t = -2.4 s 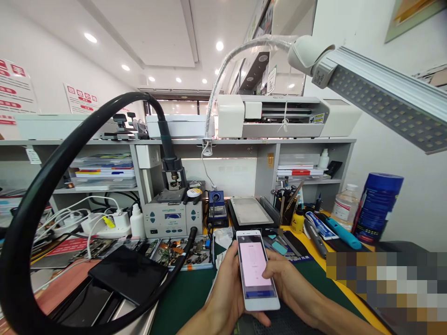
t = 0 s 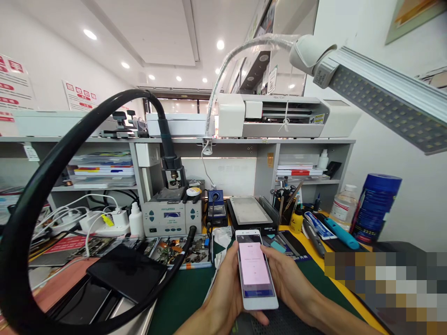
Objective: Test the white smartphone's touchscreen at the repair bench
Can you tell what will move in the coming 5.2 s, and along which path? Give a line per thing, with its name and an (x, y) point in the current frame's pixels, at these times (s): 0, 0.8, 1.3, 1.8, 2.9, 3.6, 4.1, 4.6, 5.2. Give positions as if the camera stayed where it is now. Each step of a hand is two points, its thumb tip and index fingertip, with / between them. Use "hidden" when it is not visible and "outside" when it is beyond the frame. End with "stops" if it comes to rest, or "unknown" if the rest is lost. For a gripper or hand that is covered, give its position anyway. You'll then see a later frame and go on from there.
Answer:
left hand: (238, 239)/(262, 248) (238, 239)/(265, 249) (237, 240)/(263, 249) (238, 240)/(263, 250) (239, 241)/(265, 249) (238, 240)/(265, 250) (238, 240)/(265, 249) (238, 239)/(262, 248) (239, 236)/(273, 254)
right hand: (260, 243)/(245, 252) (258, 260)/(247, 255) (257, 245)/(246, 257) (258, 246)/(247, 259) (259, 259)/(247, 256) (260, 271)/(246, 255) (257, 256)/(247, 256) (258, 244)/(244, 257) (261, 243)/(243, 241)

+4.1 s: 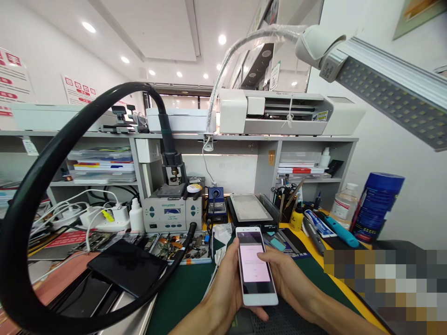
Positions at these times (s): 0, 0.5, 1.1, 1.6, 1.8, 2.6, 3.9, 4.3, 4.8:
white smartphone: (255, 266) (255, 266) (255, 267) (250, 260) (249, 260) (246, 263) (255, 267) stops
left hand: (239, 236)/(265, 246) (239, 236)/(262, 245) (239, 232)/(274, 251) (237, 232)/(266, 250) (237, 231)/(267, 252) (236, 233)/(266, 256) (240, 234)/(270, 258) (241, 235)/(273, 259) (239, 235)/(268, 256)
right hand: (257, 252)/(247, 252) (258, 241)/(245, 253) (262, 240)/(243, 238) (260, 252)/(243, 239) (262, 277)/(243, 243) (267, 300)/(241, 246) (260, 238)/(242, 247) (262, 232)/(241, 249) (261, 236)/(242, 243)

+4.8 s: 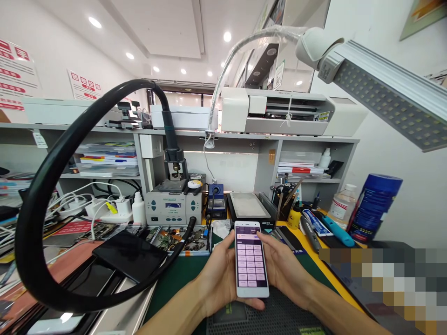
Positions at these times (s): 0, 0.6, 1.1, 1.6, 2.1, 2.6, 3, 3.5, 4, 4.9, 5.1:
left hand: (236, 229)/(263, 250) (235, 229)/(261, 249) (236, 233)/(259, 241) (240, 239)/(257, 247) (241, 239)/(258, 247) (241, 239)/(258, 246) (244, 250)/(258, 247) (240, 257)/(257, 249) (240, 256)/(258, 248) (241, 261)/(258, 248) (240, 260)/(258, 249)
right hand: (257, 230)/(239, 237) (256, 234)/(239, 239) (256, 247)/(243, 232) (255, 240)/(242, 235) (256, 237)/(242, 235) (256, 236)/(242, 236) (257, 236)/(242, 234) (266, 274)/(243, 240) (267, 279)/(241, 239) (267, 274)/(243, 239) (264, 271)/(242, 238)

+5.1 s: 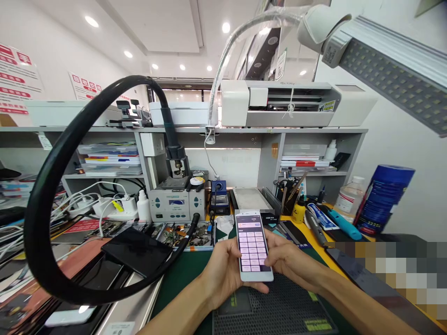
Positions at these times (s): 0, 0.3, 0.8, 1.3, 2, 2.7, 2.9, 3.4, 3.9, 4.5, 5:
left hand: (243, 255)/(261, 243) (242, 252)/(261, 244) (240, 246)/(259, 241) (240, 246)/(260, 241) (239, 245)/(260, 240) (243, 248)/(259, 242) (245, 249)/(261, 244) (247, 253)/(261, 243) (244, 249)/(260, 243) stops
right hand: (268, 265)/(246, 233) (265, 263)/(245, 234) (263, 257)/(245, 236) (260, 252)/(244, 233) (260, 254)/(244, 234) (264, 259)/(244, 234) (265, 260)/(245, 235) (263, 256)/(245, 234) (258, 237)/(245, 231) (258, 231)/(245, 234) (258, 233)/(244, 232)

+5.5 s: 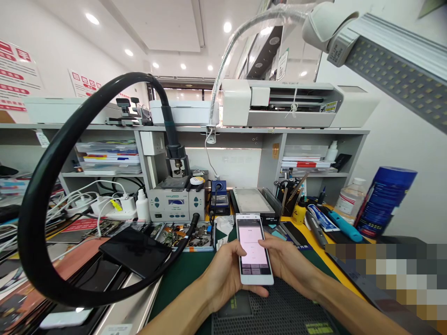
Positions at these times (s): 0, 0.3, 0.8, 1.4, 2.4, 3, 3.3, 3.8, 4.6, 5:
left hand: (247, 251)/(261, 243) (246, 252)/(262, 244) (245, 252)/(262, 245) (244, 251)/(262, 244) (245, 249)/(261, 245) (242, 235)/(264, 240) (241, 229)/(263, 238) (241, 229)/(265, 239) (243, 233)/(264, 240) (245, 239)/(263, 244)

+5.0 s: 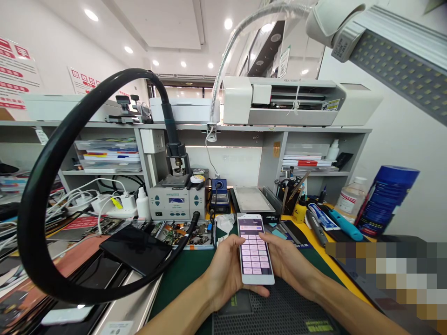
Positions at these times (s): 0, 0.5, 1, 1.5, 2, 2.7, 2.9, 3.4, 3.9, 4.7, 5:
left hand: (245, 238)/(264, 242) (246, 241)/(263, 242) (246, 244)/(263, 243) (249, 252)/(263, 245) (249, 254)/(260, 243) (244, 243)/(263, 243) (244, 242)/(263, 244) (245, 241)/(263, 242) (243, 232)/(263, 239) (235, 224)/(264, 239) (234, 224)/(264, 239)

